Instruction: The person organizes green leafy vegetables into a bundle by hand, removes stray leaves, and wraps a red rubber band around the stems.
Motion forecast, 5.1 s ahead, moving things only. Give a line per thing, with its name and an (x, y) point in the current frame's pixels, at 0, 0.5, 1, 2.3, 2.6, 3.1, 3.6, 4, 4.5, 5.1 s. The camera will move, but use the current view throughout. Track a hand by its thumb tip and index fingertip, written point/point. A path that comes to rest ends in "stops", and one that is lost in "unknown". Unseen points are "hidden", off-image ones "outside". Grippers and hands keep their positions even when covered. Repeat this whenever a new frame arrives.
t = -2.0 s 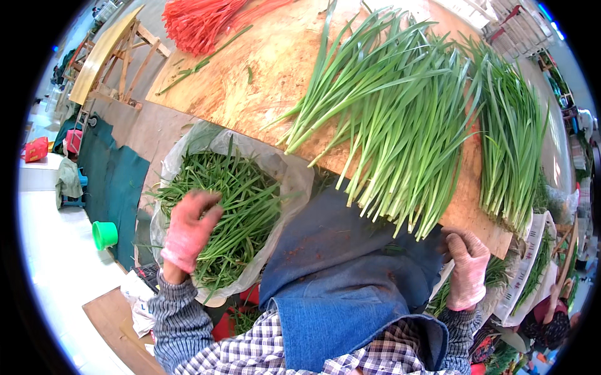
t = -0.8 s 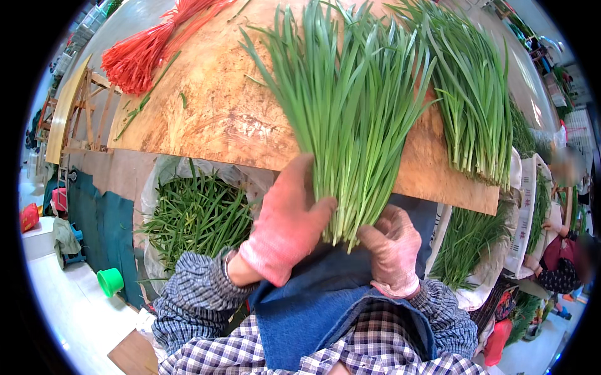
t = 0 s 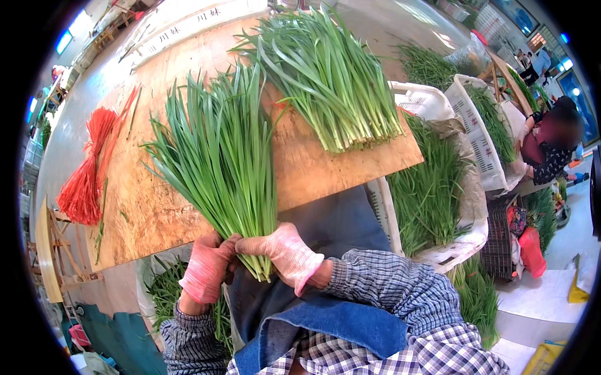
handful of green chives: (230, 169) (169, 173) (232, 212) (255, 114) (221, 173) (188, 167) (217, 48) (169, 89) (188, 126) (358, 64)
small bunch of green chives: hidden hidden (198, 220) (114, 183) stops
left hand: (235, 234)/(236, 249) (219, 259)/(219, 234) (233, 259)/(230, 240) (132, 239)/(121, 224) (188, 254)/(179, 234) (214, 222)/(217, 181) (241, 112)/(214, 83) (205, 145)/(203, 123) (220, 136)/(225, 119) (319, 33)/(316, 36)
right hand: (237, 245)/(235, 240) (223, 284)/(219, 254) (255, 269)/(245, 260) (269, 210)/(252, 199) (237, 243)/(236, 240) (245, 283)/(228, 253) (175, 130)/(194, 72) (181, 161)/(189, 102) (241, 214)/(244, 185) (369, 87)/(366, 95)

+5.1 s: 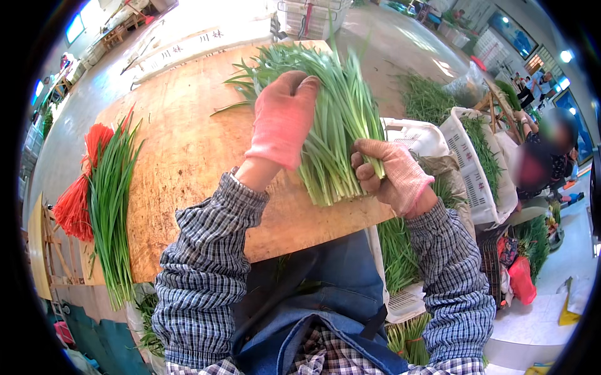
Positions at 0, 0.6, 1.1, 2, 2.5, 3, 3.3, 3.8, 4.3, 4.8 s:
large bundle of green chives: (324, 131) (312, 127) (318, 131) (320, 130) (329, 126) (329, 127) (333, 129) (336, 127) (321, 125) (314, 128)
red tie band: (267, 153) (267, 153) (267, 153) (267, 153) (385, 160) (386, 139) (389, 147) (267, 149) stops
left hand: (313, 80)/(311, 80) (366, 134)/(366, 128) (364, 137)/(366, 127) (362, 148)/(362, 138) (359, 147)/(361, 137) (355, 146)/(358, 134) (358, 145)/(361, 133) (276, 100)/(272, 98) (322, 141)/(305, 143) (255, 141)/(251, 148)
right hand: (360, 140)/(356, 148) (359, 165)/(370, 163) (358, 172)/(369, 168) (408, 154)/(405, 154) (387, 168)/(390, 164) (389, 136)/(387, 136) (399, 142)/(402, 141) (379, 104)/(374, 124) (322, 123)/(341, 122) (350, 104)/(353, 117)

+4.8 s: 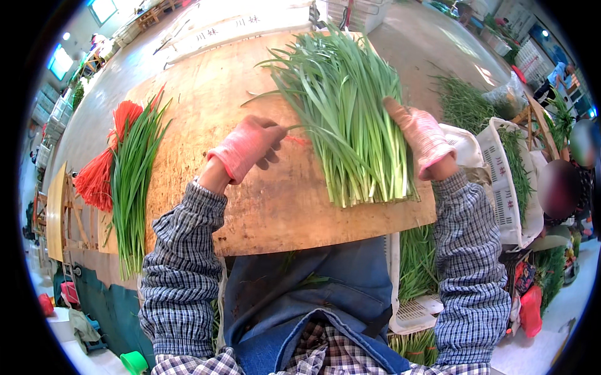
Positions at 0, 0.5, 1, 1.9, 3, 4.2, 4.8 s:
large bundle of green chives: (349, 122) (352, 126) (352, 126) (352, 126) (352, 126) (321, 128) (322, 124)
red tie band: (297, 140) (296, 141) (294, 143) (430, 148) (420, 115) (299, 113) (297, 111)
left hand: (285, 130)/(282, 136) (273, 137)/(269, 128) (279, 141)/(275, 136) (286, 130)/(288, 127) (303, 128)/(305, 131) (290, 134)/(293, 137) (292, 131)/(291, 136)
right hand: (388, 100)/(392, 115) (453, 161)/(448, 175) (428, 159)/(423, 150) (424, 153)/(418, 151) (413, 124)/(410, 120) (310, 115)/(312, 114) (311, 115)/(308, 112)

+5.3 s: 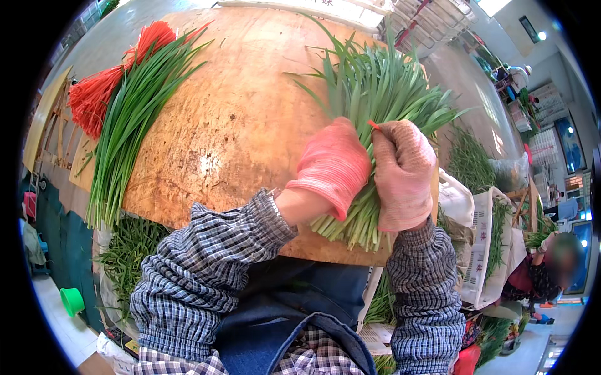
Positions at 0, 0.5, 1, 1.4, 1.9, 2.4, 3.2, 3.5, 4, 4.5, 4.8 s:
red tie band: (373, 125) (349, 132) (345, 129) (331, 135) (330, 129) (327, 139) (335, 135) (333, 134) (332, 142) stops
left hand: (353, 143)/(344, 143) (344, 140)/(342, 141) (348, 140)/(344, 136) (325, 133)/(326, 130) (336, 143)/(335, 141) (320, 138)/(321, 134) (332, 138)/(331, 137) (329, 135)/(329, 133) (323, 138)/(324, 136) stops
right hand: (375, 134)/(378, 132) (357, 135)/(359, 132) (348, 134)/(349, 135) (340, 138)/(342, 132) (335, 137)/(336, 135) (335, 139)/(340, 137) (342, 136)/(346, 134) (344, 136)/(345, 134) (342, 143)/(345, 142) stops

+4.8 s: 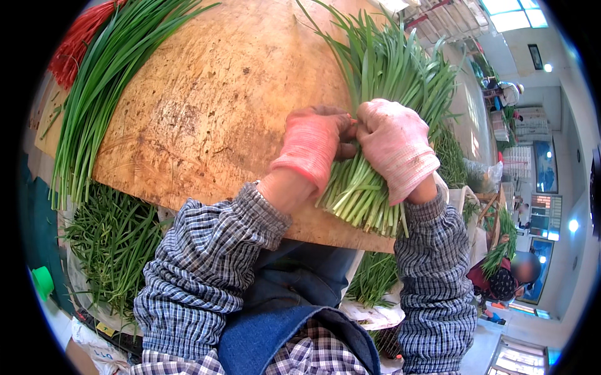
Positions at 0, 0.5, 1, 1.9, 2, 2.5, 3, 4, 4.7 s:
large bundle of green chives: (383, 117) (385, 116) (387, 117) (384, 117) (385, 117) (387, 116) (380, 118) (384, 124) (394, 133)
red tie band: (353, 121) (357, 122) (359, 121) (363, 122) (366, 122) (361, 120) (357, 118) hidden (393, 141)
left hand: (348, 116)/(347, 114) (356, 118)/(352, 118) (354, 120)/(353, 118) (362, 121)/(361, 118) (361, 119)/(362, 118) (357, 120)/(347, 123) (355, 122)/(344, 125) (383, 123)/(364, 116) (363, 121)/(355, 116)
right hand: (363, 125)/(367, 122) (363, 125)/(370, 124) (365, 127)/(372, 126) (370, 126)/(374, 123) (370, 126)/(374, 123) (366, 121)/(370, 116) (369, 122)/(370, 112) (378, 126)/(393, 103) (423, 132)/(430, 104)

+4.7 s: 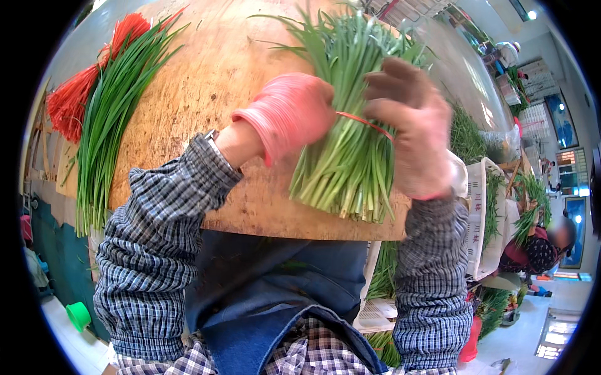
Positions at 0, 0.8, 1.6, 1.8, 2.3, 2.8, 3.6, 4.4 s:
large bundle of green chives: (355, 112) (383, 83) (436, 69) (420, 69) (319, 22) (299, 89) (306, 96) (308, 93)
red tie band: (362, 122) (377, 134) (393, 122) (377, 122) (392, 137) (362, 119) stops
left hand: (323, 111)/(317, 109) (325, 97)/(320, 95) (344, 86)/(341, 72) (338, 95)/(328, 85) (352, 134)/(348, 130) (335, 146)/(334, 145) (329, 138)/(331, 141) (331, 137)/(332, 140)
right hand: (378, 101)/(383, 71) (425, 40)/(400, 32) (474, 55)/(448, 47) (455, 48)/(432, 45) outside (446, 106)/(440, 87) (414, 150)/(419, 128) (382, 171)/(414, 122)

